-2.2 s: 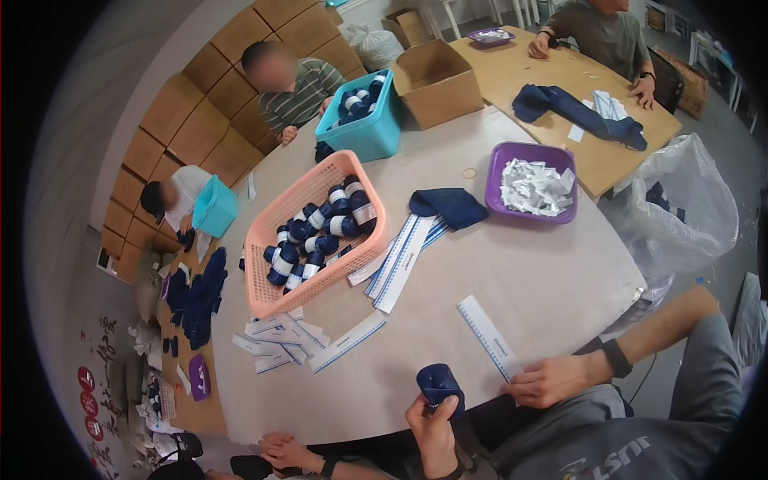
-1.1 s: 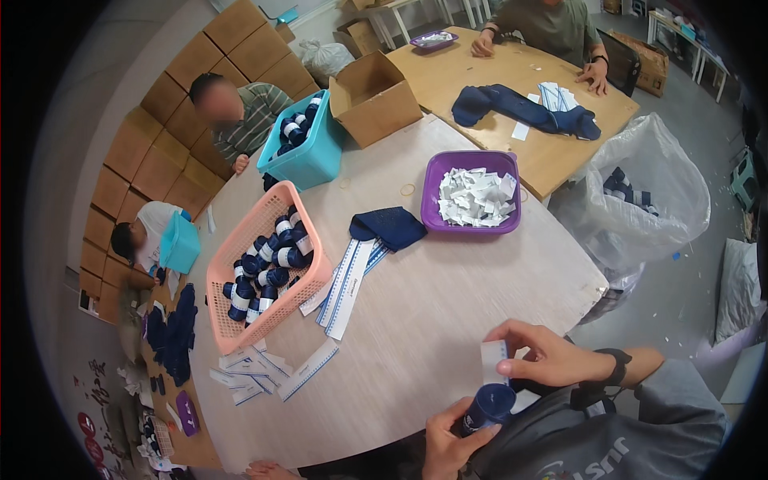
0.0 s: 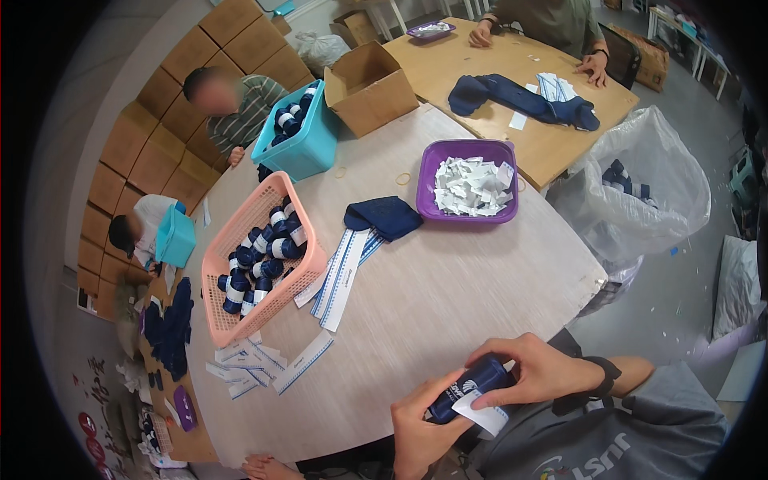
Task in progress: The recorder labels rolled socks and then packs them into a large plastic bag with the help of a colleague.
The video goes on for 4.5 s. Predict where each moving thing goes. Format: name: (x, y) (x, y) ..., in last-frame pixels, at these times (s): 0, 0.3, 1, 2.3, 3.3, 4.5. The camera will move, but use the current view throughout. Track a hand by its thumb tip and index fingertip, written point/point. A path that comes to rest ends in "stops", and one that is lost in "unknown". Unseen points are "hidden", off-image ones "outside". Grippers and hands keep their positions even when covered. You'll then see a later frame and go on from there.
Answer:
rolled navy sock: (468, 389) (474, 390) (475, 391) (467, 379) (488, 389) (492, 398)
white and blue paper label: (482, 414) (493, 419) (491, 416) (489, 400) (444, 337) (489, 432)
left hand: (477, 407)/(461, 370) (478, 411)/(466, 371) (479, 410)/(467, 376) (469, 377)/(459, 365) (498, 396)/(474, 373) (486, 409)/(485, 390)
right hand: (479, 408)/(472, 368) (486, 405)/(481, 373) (487, 403)/(482, 368) (477, 391)/(479, 355) (494, 404)/(480, 379) (500, 419)/(494, 400)

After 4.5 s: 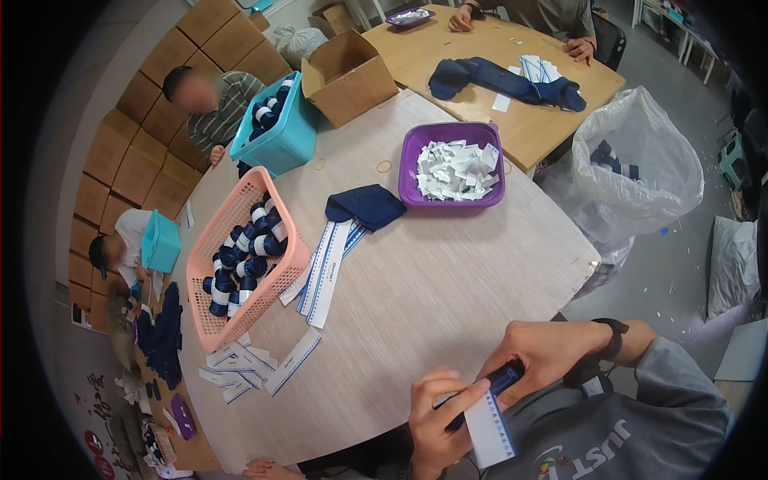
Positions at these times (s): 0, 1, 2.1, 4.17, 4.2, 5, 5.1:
rolled navy sock: (488, 390) (473, 377) (474, 366) (466, 351) (467, 355) (478, 398) (477, 401)
white and blue paper label: (487, 426) (477, 395) (479, 383) (465, 348) (468, 352) (468, 407) (468, 410)
left hand: (483, 402)/(480, 383) (476, 380)/(461, 360) (470, 376)/(466, 361) (472, 354)/(464, 346) (478, 355)/(466, 341) (472, 411)/(467, 403) (472, 415)/(468, 407)
right hand: (498, 412)/(490, 392) (488, 379)/(478, 357) (476, 368)/(494, 343) (492, 340)/(490, 323) (494, 341)/(494, 324) (493, 383)/(496, 365) (493, 386)/(493, 368)

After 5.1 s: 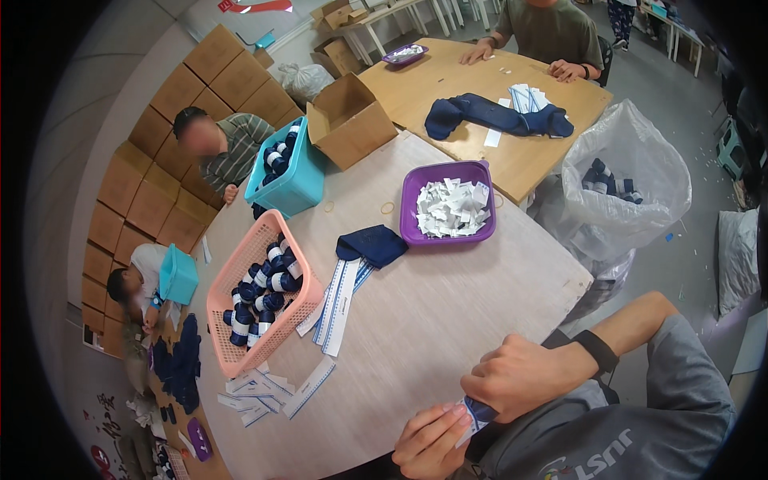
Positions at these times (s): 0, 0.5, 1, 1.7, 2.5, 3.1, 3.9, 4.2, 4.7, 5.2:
rolled navy sock: (473, 414) (474, 423) (478, 424) (482, 421) (480, 427) (464, 412) (462, 391) (474, 407) (471, 410) (480, 390)
white and blue paper label: (464, 422) (464, 433) (473, 434) (480, 431) (480, 429) (464, 412) (462, 391) (470, 410) (467, 411) (477, 391)
left hand: (467, 425)/(463, 419) (461, 434)/(457, 428) (468, 440)/(465, 432) (485, 440)/(476, 425) (503, 433)/(510, 427) (434, 409)/(440, 404) (433, 401)/(440, 387) (441, 427)/(442, 403) (422, 415)/(448, 408) (473, 408)/(454, 378)
right hand: (489, 402)/(488, 386) (487, 413)/(486, 396) (489, 412)/(489, 396) (493, 416)/(493, 395) (503, 432)/(505, 413) (476, 425)/(454, 397) (467, 408)/(451, 382) (489, 424)/(456, 397) (492, 418)/(459, 398) (502, 399)/(469, 377)

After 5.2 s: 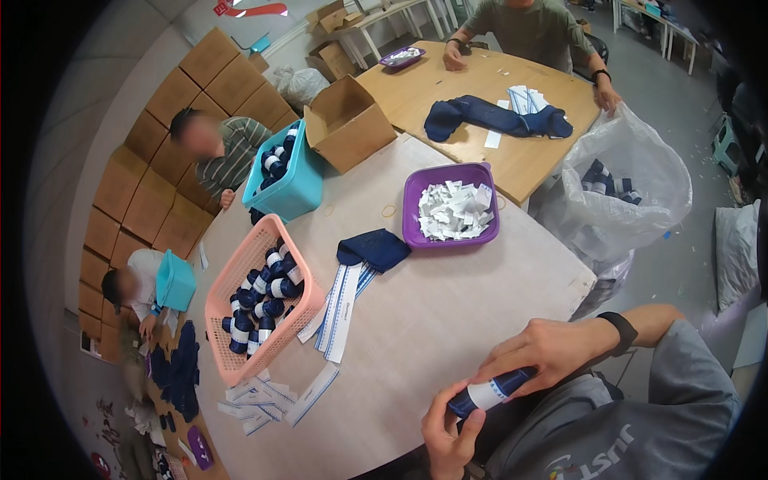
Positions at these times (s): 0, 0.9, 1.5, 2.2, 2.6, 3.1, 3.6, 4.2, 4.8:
rolled navy sock: (490, 392) (650, 178) (668, 134) hidden hidden hidden hidden hidden hidden
white and blue paper label: (486, 394) (656, 187) (669, 142) hidden hidden hidden hidden hidden hidden
left hand: (483, 410)/(462, 382) (463, 381)/(446, 363) (434, 385)/(431, 378) (437, 385)/(434, 377) (428, 388)/(427, 384) (401, 397)/(398, 393) (403, 403)/(401, 399) (415, 393)/(414, 391) (423, 386)/(415, 381)
right hand: (512, 401)/(479, 379) (659, 175)/(652, 170) (689, 131)/(670, 126) (645, 157)/(663, 127) (520, 354)/(517, 349) (478, 380)/(485, 376) (474, 381)/(483, 378) (484, 368)/(487, 363) (487, 363)/(495, 359)

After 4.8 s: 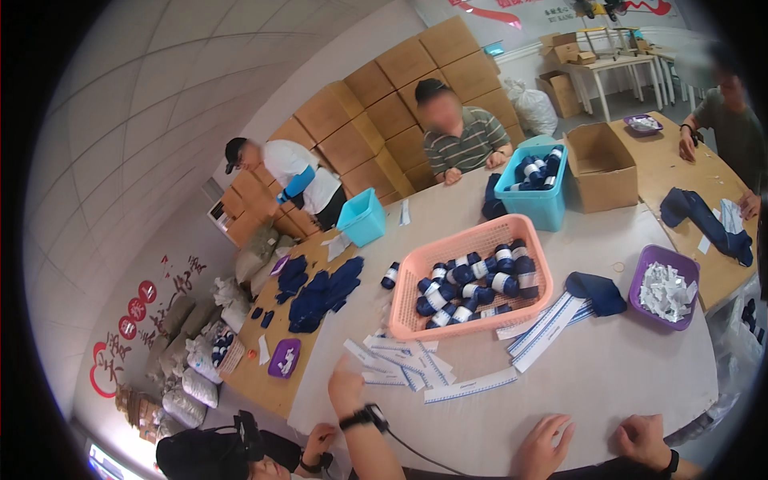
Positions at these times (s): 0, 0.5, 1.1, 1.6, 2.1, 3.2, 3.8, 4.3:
large clear plastic bag: (742, 342) (742, 342) (742, 342) (742, 342) (742, 342) hidden (712, 364) (723, 353)
left hand: (572, 426)/(566, 420) (571, 423)/(568, 420) (562, 421)/(558, 419) (510, 317)/(510, 330) (464, 297)/(473, 302) unknown

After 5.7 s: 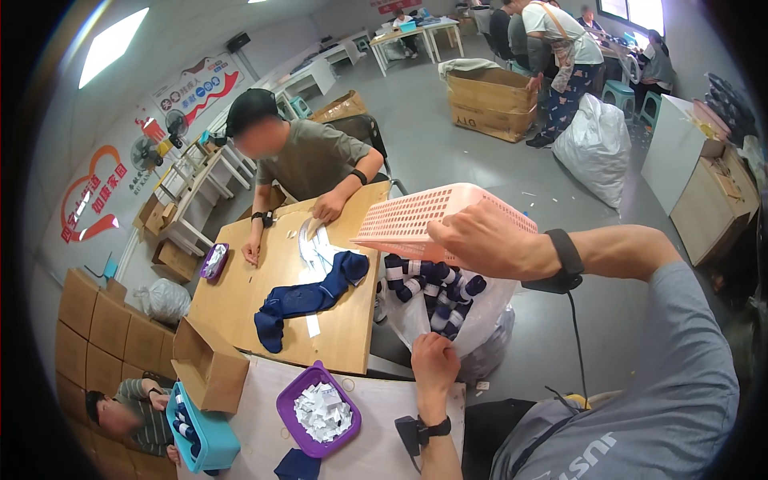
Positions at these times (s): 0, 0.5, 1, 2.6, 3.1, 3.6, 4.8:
pink plastic basket: (444, 228) (470, 220) (424, 180) outside outside stops
large clear plastic bag: (451, 312) (456, 315) (454, 331) (431, 315) stops
left hand: (444, 348)/(448, 347) (460, 350)/(463, 351) (451, 352)/(454, 346) outside unknown
right hand: (454, 243)/(453, 234) (526, 191)/(535, 191) (597, 164)/(608, 165) outside outside outside outside/(344, 453)

